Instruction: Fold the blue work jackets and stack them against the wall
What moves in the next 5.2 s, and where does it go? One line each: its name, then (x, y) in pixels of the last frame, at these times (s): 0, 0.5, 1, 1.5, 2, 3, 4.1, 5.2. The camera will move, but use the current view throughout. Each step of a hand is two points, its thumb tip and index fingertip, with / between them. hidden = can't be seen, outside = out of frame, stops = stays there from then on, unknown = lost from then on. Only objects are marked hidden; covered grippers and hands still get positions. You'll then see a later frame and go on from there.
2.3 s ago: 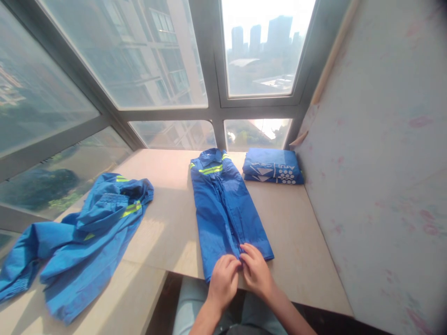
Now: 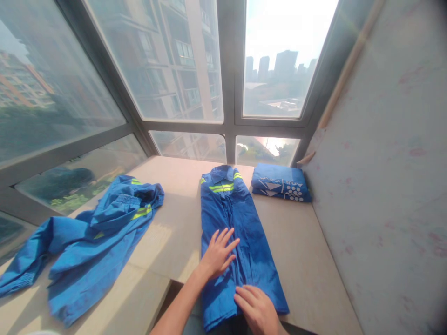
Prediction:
blue work jacket with yellow stripes: (237, 237) (232, 229) (233, 235) (232, 235) (231, 233) (229, 238) (229, 238) (232, 246)
right hand: (243, 305)/(232, 300) (236, 258)/(231, 261) (255, 214)/(254, 210) (259, 230)/(258, 227) (257, 219)/(251, 215) (246, 241)/(241, 229) (243, 217)/(239, 208) (266, 246)/(253, 240)

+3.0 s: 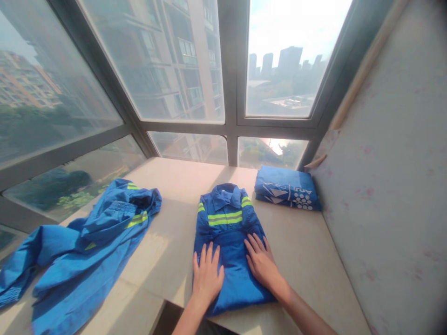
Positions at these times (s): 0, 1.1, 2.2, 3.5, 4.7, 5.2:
blue work jacket with yellow stripes: (230, 249) (230, 249) (233, 257) (228, 226) (237, 246) (236, 240)
left hand: (219, 263)/(220, 244) (213, 222)/(209, 212) (191, 266)/(206, 256) (200, 230)/(205, 235) (207, 250)/(210, 243) (203, 242)/(204, 237)
right hand: (249, 253)/(243, 239) (245, 225)/(241, 215) (271, 259)/(256, 253) (260, 222)/(257, 226) (264, 243)/(262, 240) (268, 232)/(268, 225)

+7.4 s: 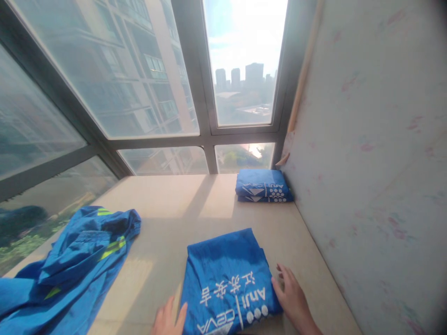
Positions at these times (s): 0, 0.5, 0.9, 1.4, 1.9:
blue work jacket with yellow stripes: (227, 284) (224, 288) (227, 284) (256, 188) (263, 177)
right hand: (275, 278)/(274, 266) (268, 283)/(267, 284) (272, 284)/(268, 272) (297, 189)/(296, 184) (289, 225)/(291, 212)

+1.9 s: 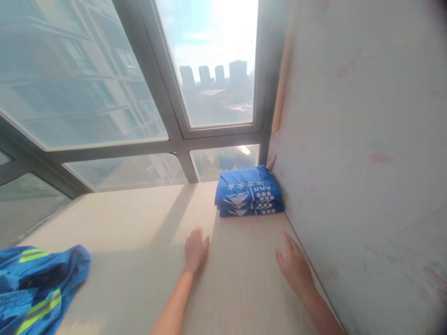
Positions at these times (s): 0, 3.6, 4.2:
blue work jacket with yellow stripes: (34, 290) (139, 332) (143, 333)
left hand: (207, 234)/(206, 227) (97, 304)/(95, 299) (119, 319)/(101, 308)
right hand: (281, 250)/(282, 232) (279, 285)/(277, 270) (278, 286)/(277, 270)

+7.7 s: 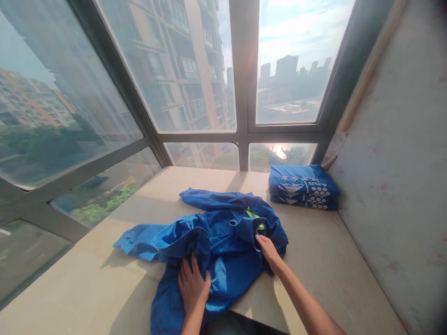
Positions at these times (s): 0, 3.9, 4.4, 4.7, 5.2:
blue work jacket with yellow stripes: (218, 250) (230, 267) (241, 257) (238, 259) (240, 264)
right hand: (255, 235)/(251, 244) (280, 227)/(274, 226) (273, 300)/(261, 291) (279, 302)/(265, 297) (261, 276)/(258, 266)

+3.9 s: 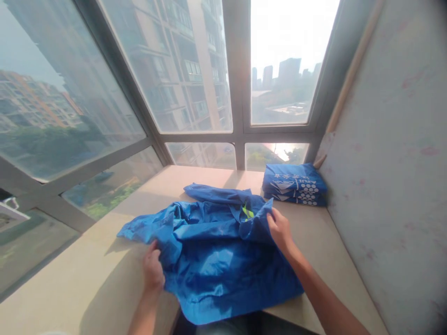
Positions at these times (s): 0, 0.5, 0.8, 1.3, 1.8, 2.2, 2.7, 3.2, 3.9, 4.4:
blue work jacket with yellow stripes: (220, 251) (232, 246) (230, 248) (230, 251) (228, 253) (228, 255) (227, 258) (227, 265) (224, 248) (222, 239)
right hand: (266, 217)/(262, 217) (260, 283)/(249, 276) (265, 285)/(252, 281) (249, 261)/(247, 254) (263, 255)/(258, 254) (235, 268)/(235, 267) (254, 242)/(253, 238) (254, 223)/(253, 215) (224, 203)/(221, 193) (225, 182)/(224, 184)

